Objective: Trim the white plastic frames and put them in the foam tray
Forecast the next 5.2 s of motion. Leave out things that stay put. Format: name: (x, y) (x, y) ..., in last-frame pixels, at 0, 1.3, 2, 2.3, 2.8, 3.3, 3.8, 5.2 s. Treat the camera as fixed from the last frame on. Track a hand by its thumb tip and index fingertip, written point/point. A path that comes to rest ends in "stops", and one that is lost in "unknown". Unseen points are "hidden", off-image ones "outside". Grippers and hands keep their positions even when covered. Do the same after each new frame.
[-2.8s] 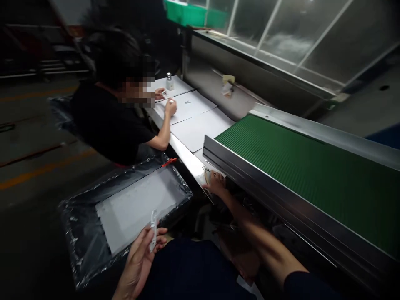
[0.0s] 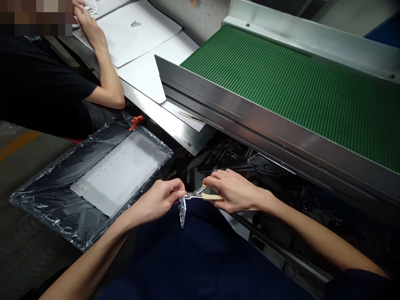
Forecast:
white plastic frame: (182, 211) (185, 200) (184, 206) (185, 207) (185, 207) (186, 206) (185, 205) (188, 197)
cutting pliers with beige handles: (205, 194) (197, 173) (216, 193) (217, 194) (218, 195) (214, 193) (214, 192) (189, 174)
left hand: (185, 191)/(182, 198) (188, 178)/(202, 181) (188, 182)/(203, 187) (190, 183)/(204, 188) (191, 183)/(204, 189) (190, 184)/(202, 186) (190, 183)/(202, 186) (190, 177)/(194, 174)
right hand: (215, 200)/(208, 190) (196, 180)/(198, 173) (220, 199)/(217, 190) (221, 200)/(218, 193) (221, 198)/(221, 197) (221, 199)/(216, 189) (219, 196)/(217, 190) (191, 183)/(191, 177)

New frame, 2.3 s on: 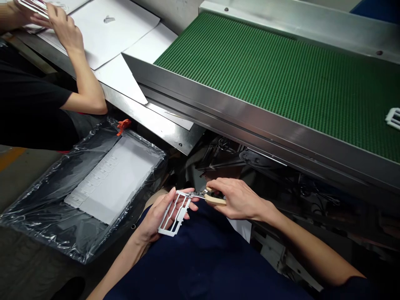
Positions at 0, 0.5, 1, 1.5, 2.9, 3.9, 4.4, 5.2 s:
white plastic frame: (175, 213) (175, 214) (175, 212) (175, 211) (178, 202) (152, 187) outside (298, 142)
white plastic frame: (394, 118) (394, 118) (394, 118) (394, 118) (394, 118) (394, 118) (394, 118) (291, 173)
cutting pliers with beige handles: (208, 196) (209, 196) (206, 194) (205, 193) (178, 178) (203, 183) hidden hidden
left hand: (178, 188)/(194, 191) (179, 189)/(194, 191) (178, 189)/(193, 189) (179, 188)/(193, 189) (179, 181)/(184, 177) (171, 169)/(169, 162) outside unknown
right hand: (212, 201)/(210, 194) (212, 199)/(213, 198) (212, 200)/(208, 190) (211, 197)/(208, 191) (180, 187)/(180, 181) (204, 192)/(205, 186) unknown

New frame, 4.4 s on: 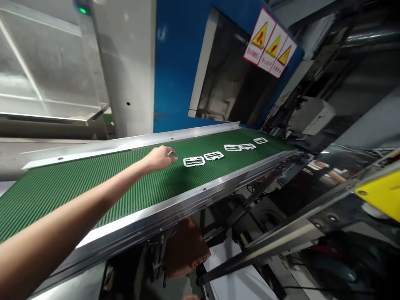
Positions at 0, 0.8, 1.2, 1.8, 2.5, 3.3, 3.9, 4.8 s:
white plastic frame: (170, 154) (142, 235) outside outside outside outside outside outside
white plastic frame: (194, 161) (183, 227) (171, 296) outside outside outside outside outside
cutting pliers with beige handles: hidden hidden (199, 273) (168, 280) outside outside outside outside

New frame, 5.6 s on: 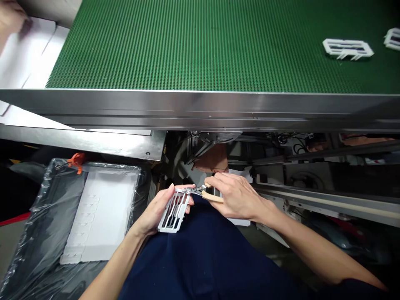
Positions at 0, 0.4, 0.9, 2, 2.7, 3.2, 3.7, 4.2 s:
white plastic frame: (171, 212) (168, 211) (169, 209) (162, 198) (161, 199) (160, 198) (163, 195) (163, 194)
white plastic frame: (176, 211) (173, 211) (174, 208) (168, 191) (167, 192) (167, 193) (171, 188) (171, 185)
cutting pliers with beige handles: (207, 193) (206, 193) (205, 191) (210, 185) (202, 187) (197, 188) (185, 189) (184, 189)
left hand: (175, 185)/(192, 187) (175, 185)/(192, 188) (175, 182)/(191, 186) (159, 172)/(174, 168) (157, 174)/(171, 169) (155, 175)/(168, 169) (151, 171)/(169, 167) (158, 169)/(170, 165)
right hand: (211, 197)/(208, 188) (209, 195)/(209, 190) (207, 193)/(209, 191) (210, 192)/(216, 192) (203, 194)/(206, 193) (188, 196)/(196, 193) (174, 203)/(182, 189) (178, 200)/(182, 185)

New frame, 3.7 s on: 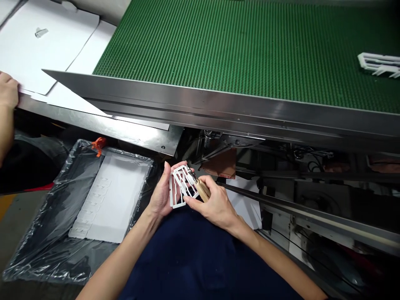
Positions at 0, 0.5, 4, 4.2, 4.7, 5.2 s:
white plastic frame: (177, 188) (177, 188) (170, 180) (167, 198) (170, 202) (177, 202)
white plastic frame: (186, 183) (186, 180) (173, 182) (170, 197) (172, 200) (181, 201)
white plastic frame: (382, 64) (382, 64) (382, 38) (212, 169) (203, 174) (196, 168)
cutting pliers with beige handles: (199, 187) (199, 187) hidden (238, 175) (223, 174) (238, 163)
left hand: (169, 164)/(186, 163) (175, 163)/(187, 161) (183, 163)/(188, 165) (185, 167)/(193, 172) (187, 177)/(187, 180) (191, 176)/(190, 177)
right hand: (188, 197)/(196, 186) (192, 195)/(197, 182) outside (244, 193)/(237, 165) (215, 188)/(215, 165) (217, 172)/(224, 164)

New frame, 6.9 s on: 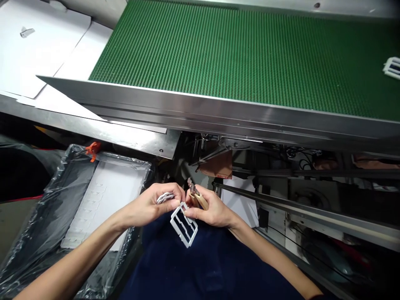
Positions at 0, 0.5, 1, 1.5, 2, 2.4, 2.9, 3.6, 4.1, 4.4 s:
white plastic frame: (164, 198) (165, 199) (170, 201) (176, 200) (174, 215) (178, 212) (178, 213) (177, 200) stops
white plastic frame: (166, 197) (166, 198) (171, 200) (177, 199) (177, 212) (180, 211) (181, 211) (181, 198) stops
white plastic frame: (184, 225) (183, 228) (186, 230) (189, 230) (191, 219) (184, 211) (185, 212) (186, 194) stops
cutting pliers with beige handles: (196, 194) (208, 205) (209, 206) (209, 204) (223, 187) (218, 194) (219, 195) (220, 182) (214, 188) (207, 193)
left hand: (183, 200)/(181, 207) (182, 203)/(179, 210) (180, 205)/(180, 213) (186, 204)/(183, 212) (191, 205)/(196, 194) (185, 191)/(198, 188) (187, 194)/(199, 191) (180, 176)/(190, 170) (177, 173)/(187, 167) (177, 172)/(186, 166)
right hand: (186, 216)/(190, 204) (210, 210)/(208, 204) (228, 210)/(220, 205) (233, 203)/(227, 206) (229, 195)/(230, 193) (224, 198)/(219, 190) (226, 199)/(226, 196) (215, 190)/(219, 190) (208, 196)/(211, 193) (194, 204)/(200, 200)

